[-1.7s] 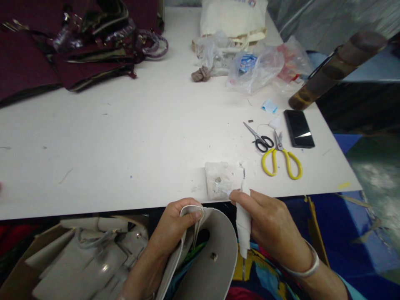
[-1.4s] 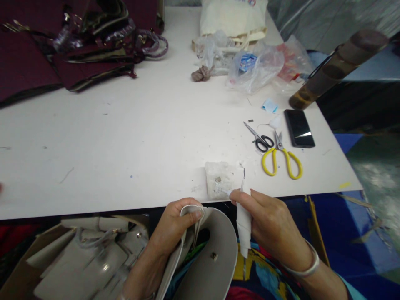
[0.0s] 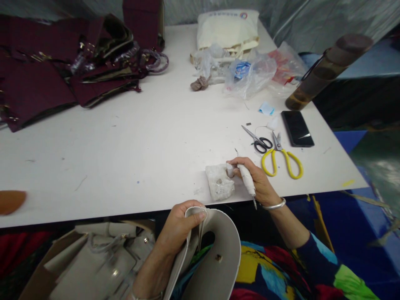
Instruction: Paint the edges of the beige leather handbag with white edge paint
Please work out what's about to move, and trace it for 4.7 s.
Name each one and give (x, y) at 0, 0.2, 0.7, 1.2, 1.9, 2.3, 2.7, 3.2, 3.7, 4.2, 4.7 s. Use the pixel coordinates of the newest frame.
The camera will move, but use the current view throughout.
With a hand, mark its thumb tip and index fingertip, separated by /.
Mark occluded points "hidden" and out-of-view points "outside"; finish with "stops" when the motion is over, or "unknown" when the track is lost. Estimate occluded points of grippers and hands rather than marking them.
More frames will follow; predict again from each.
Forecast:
beige leather handbag: (207, 254) (207, 255) (207, 257) (207, 259) (206, 271) (209, 277) (210, 280) (209, 277) (208, 271) (207, 271) (207, 276)
white-wrapped metal paint applicator: (247, 179) (249, 179) (278, 212) (270, 211) (270, 209) (255, 205) (252, 208) (276, 201) (266, 213) (276, 217) (256, 209)
left hand: (209, 214)/(204, 215) (208, 214)/(203, 215) (209, 215)/(204, 215) (209, 214)/(203, 215) (214, 221)/(212, 220) (217, 227)/(216, 227) (220, 234)/(217, 234) (225, 240)/(221, 239) (210, 217)/(205, 216) (208, 217)/(204, 215) (209, 222)/(206, 221)
right hand: (236, 172)/(231, 165) (237, 170)/(232, 161) (245, 198)/(246, 196) (238, 199)/(240, 197) (238, 207)/(238, 206) (230, 207)/(230, 210) (225, 220)/(230, 223) (245, 206)/(245, 211) (236, 200)/(237, 200) (238, 200)/(240, 200) (228, 212)/(228, 213)

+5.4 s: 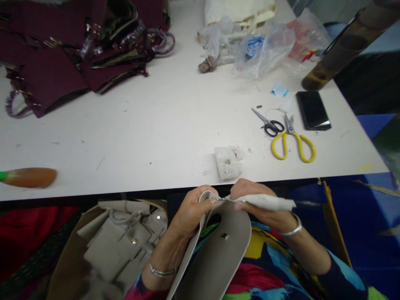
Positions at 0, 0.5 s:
beige leather handbag: (214, 246) (215, 267)
white-wrapped metal paint applicator: (266, 202) (262, 237)
left hand: (221, 199)/(216, 200) (221, 210)/(217, 211)
right hand: (234, 209)/(231, 206) (230, 219)/(227, 214)

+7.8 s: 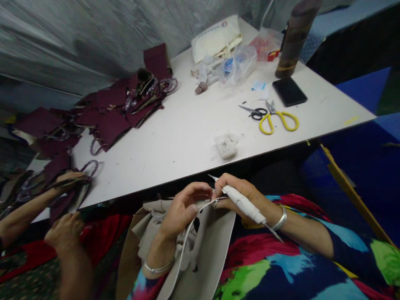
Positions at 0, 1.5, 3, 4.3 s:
beige leather handbag: (200, 248) (214, 200) (219, 198) (217, 198)
white-wrapped metal paint applicator: (244, 204) (263, 145) (251, 147) (259, 138)
left hand: (194, 208)/(206, 189) (220, 170)/(219, 175) (228, 170)/(228, 172) (223, 169)/(221, 173)
right hand: (214, 205)/(218, 197) (239, 144)/(241, 145) (233, 152)/(235, 157) (239, 140)/(239, 143)

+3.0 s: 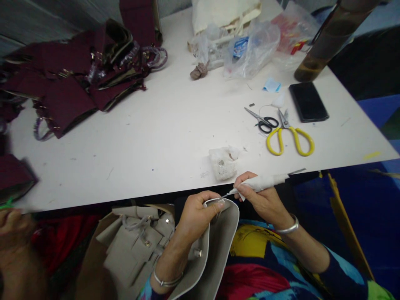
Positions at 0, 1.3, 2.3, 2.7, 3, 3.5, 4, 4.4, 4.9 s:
beige leather handbag: (209, 248) (206, 245) (202, 249) (205, 252) (205, 254) (204, 259) (204, 274) (206, 288) (208, 298)
white-wrapped metal paint applicator: (261, 182) (277, 176) (265, 176) (251, 181) (248, 181) (260, 232) (251, 228) (248, 231) (246, 236)
left hand: (225, 204)/(223, 203) (218, 200)/(214, 201) (215, 199)/(210, 199) (218, 203)/(214, 201) (219, 203)/(214, 202) (216, 203)/(211, 202) (217, 208)/(215, 209) (221, 219)/(218, 216) (225, 228)/(217, 218)
right hand: (236, 185)/(236, 188) (247, 170)/(245, 173) (236, 180)/(236, 183) (227, 187)/(228, 192) (224, 187)/(226, 192) (228, 223)/(225, 220) (222, 214)/(221, 210) (224, 222)/(225, 216) (226, 228)/(225, 221)

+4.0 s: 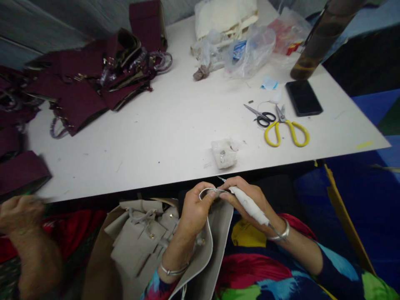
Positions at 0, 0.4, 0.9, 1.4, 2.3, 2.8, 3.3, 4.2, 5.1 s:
beige leather handbag: (206, 245) (209, 257) (210, 266) (198, 276) (192, 255) (178, 291) outside outside (213, 275)
white-wrapped metal paint applicator: (249, 206) (247, 209) (245, 214) (242, 216) (237, 216) (293, 276) (286, 293) (250, 266) (260, 234)
left hand: (218, 191)/(216, 193) (222, 200)/(219, 198) (225, 207)/(219, 199) (207, 216)/(207, 204) outside/(193, 299) unknown
right hand: (223, 195)/(222, 192) (225, 202)/(226, 197) (227, 208)/(225, 202) (223, 209)/(221, 205) (223, 208)/(219, 205) (234, 253)/(233, 237) (228, 293)/(225, 233) (218, 248)/(215, 241) (225, 218)/(228, 207)

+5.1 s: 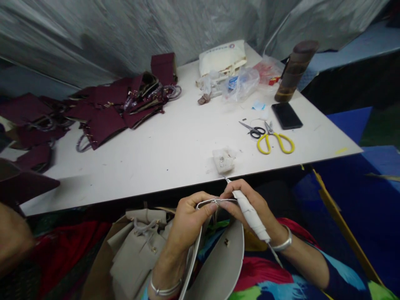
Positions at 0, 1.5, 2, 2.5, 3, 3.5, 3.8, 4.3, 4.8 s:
beige leather handbag: (214, 250) (218, 213) (218, 217) (220, 219) (218, 214) (214, 218) (214, 218) stops
white-wrapped metal paint applicator: (251, 216) (249, 173) (255, 161) (249, 166) (254, 173) (258, 156) (253, 162) (246, 169) (252, 170)
left hand: (220, 203)/(219, 204) (222, 182)/(223, 187) (224, 185)/(224, 188) (226, 187)/(226, 191) (231, 193)/(229, 197) (218, 183)/(217, 187) stops
right hand: (223, 203)/(226, 197) (230, 168)/(230, 164) (235, 164)/(234, 169) (230, 169)/(232, 176) (236, 183)/(239, 191) (236, 155)/(237, 158) (232, 162)/(233, 162) (227, 167)/(229, 164) (230, 174)/(230, 175)

